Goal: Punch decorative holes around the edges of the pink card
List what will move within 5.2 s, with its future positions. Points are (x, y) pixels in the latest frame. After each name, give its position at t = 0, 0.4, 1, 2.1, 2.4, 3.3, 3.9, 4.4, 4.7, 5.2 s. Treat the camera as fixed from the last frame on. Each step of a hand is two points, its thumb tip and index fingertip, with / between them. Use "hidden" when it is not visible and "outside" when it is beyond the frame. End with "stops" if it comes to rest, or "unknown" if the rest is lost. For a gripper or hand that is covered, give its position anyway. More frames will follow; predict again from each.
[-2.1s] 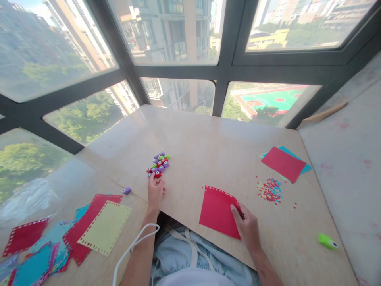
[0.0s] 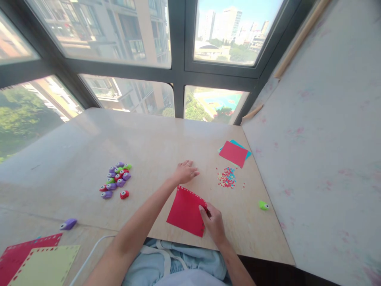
red craft punch: (124, 195) (124, 195) (123, 196) (170, 192) stops
left hand: (198, 174)/(198, 171) (212, 179)/(215, 174) (130, 196)/(128, 201) (170, 196)/(172, 190) stops
right hand: (201, 206)/(199, 210) (201, 206)/(198, 208) (199, 207)/(198, 210) (199, 199)/(199, 204) (198, 196)/(199, 201) (198, 196)/(198, 200) (199, 197)/(199, 202) (199, 196)/(199, 201) (199, 196)/(199, 202) (197, 195)/(196, 198)

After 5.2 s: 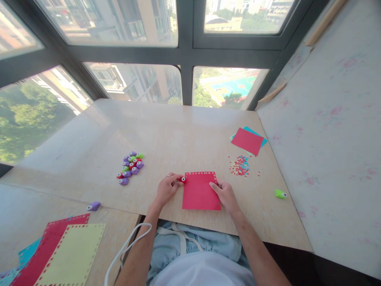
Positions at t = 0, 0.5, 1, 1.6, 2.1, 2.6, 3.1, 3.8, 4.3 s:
left hand: (181, 182)/(184, 177) (182, 182)/(183, 176) (180, 183)/(180, 175) (182, 175)/(176, 183) (185, 176)/(177, 184) (185, 177)/(179, 184) (184, 177)/(179, 185) (182, 175)/(176, 180) (181, 181)/(180, 177)
right hand: (210, 182)/(208, 186) (208, 182)/(206, 184) (207, 180)/(206, 184) (206, 181)/(206, 185) (206, 181)/(206, 186) (206, 182)/(205, 185) (206, 182)/(206, 186) (208, 182)/(208, 187) (213, 179)/(217, 187)

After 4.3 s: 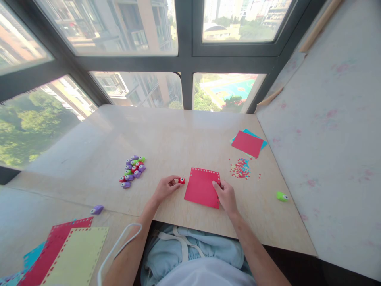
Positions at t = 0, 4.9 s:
pink card with punched edge: (202, 188) (207, 209)
red craft punch: (181, 180) (271, 183)
right hand: (214, 182)/(218, 190) (219, 202)/(222, 208)

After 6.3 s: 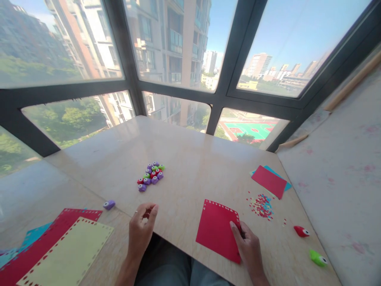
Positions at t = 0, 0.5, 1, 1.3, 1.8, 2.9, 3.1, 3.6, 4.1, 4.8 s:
pink card with punched edge: (219, 230) (219, 225) (219, 226) (219, 226) (220, 224) (222, 209) stops
purple craft punch: (142, 188) (142, 188) (150, 188) (159, 190) (196, 199) (201, 199) (201, 199) (201, 199) stops
left hand: (156, 208)/(155, 209) (145, 202)/(136, 194) (151, 192)/(145, 185) (163, 191)/(160, 187) (199, 202)/(197, 192) (196, 201)/(200, 193) (195, 201)/(200, 194) (196, 202)/(201, 196) (198, 202)/(203, 197) (199, 203)/(204, 198)
right hand: (232, 224)/(234, 232) (230, 219)/(233, 227) (230, 221)/(233, 227) (231, 221)/(234, 229) (235, 220)/(238, 231) (233, 202)/(230, 205) stops

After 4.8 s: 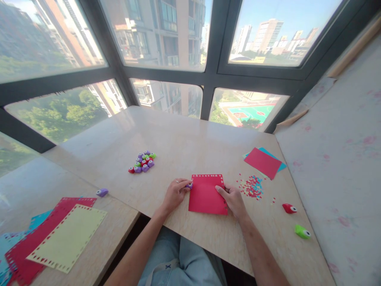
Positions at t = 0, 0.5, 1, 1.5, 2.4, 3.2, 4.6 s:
purple craft punch: (190, 185) (190, 184) (190, 184) (188, 186) (189, 185) (189, 185) (173, 178)
left hand: (187, 187)/(193, 183) (189, 187)/(192, 183) (189, 185)/(187, 178) (190, 182)/(182, 191) (192, 183)/(183, 188) (193, 183)/(181, 187) (178, 180)/(174, 178)

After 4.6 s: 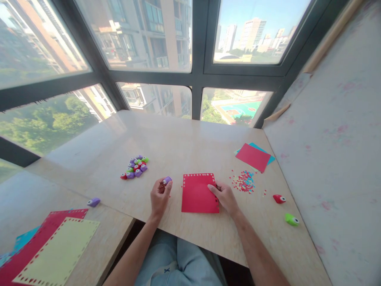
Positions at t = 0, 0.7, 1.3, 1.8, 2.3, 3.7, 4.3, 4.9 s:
pink card with punched edge: (199, 193) (213, 185) (204, 188) (203, 189) (202, 189) (203, 193) (204, 190) (205, 189)
purple craft punch: (167, 180) (178, 193) (280, 241) (277, 215) stops
left hand: (171, 183)/(167, 180) (182, 195)/(180, 194) (283, 250)/(274, 240) (282, 223)/(278, 198) (236, 200)/(239, 198) (142, 177)/(138, 172) (143, 174)/(139, 168) (126, 178)/(125, 174)
right hand: (209, 186)/(210, 191) (226, 181)/(227, 187) (217, 184)/(218, 190) (215, 183)/(215, 189) (211, 184)/(210, 191) (214, 185)/(218, 191) (214, 185)/(220, 192) (213, 184)/(221, 193)

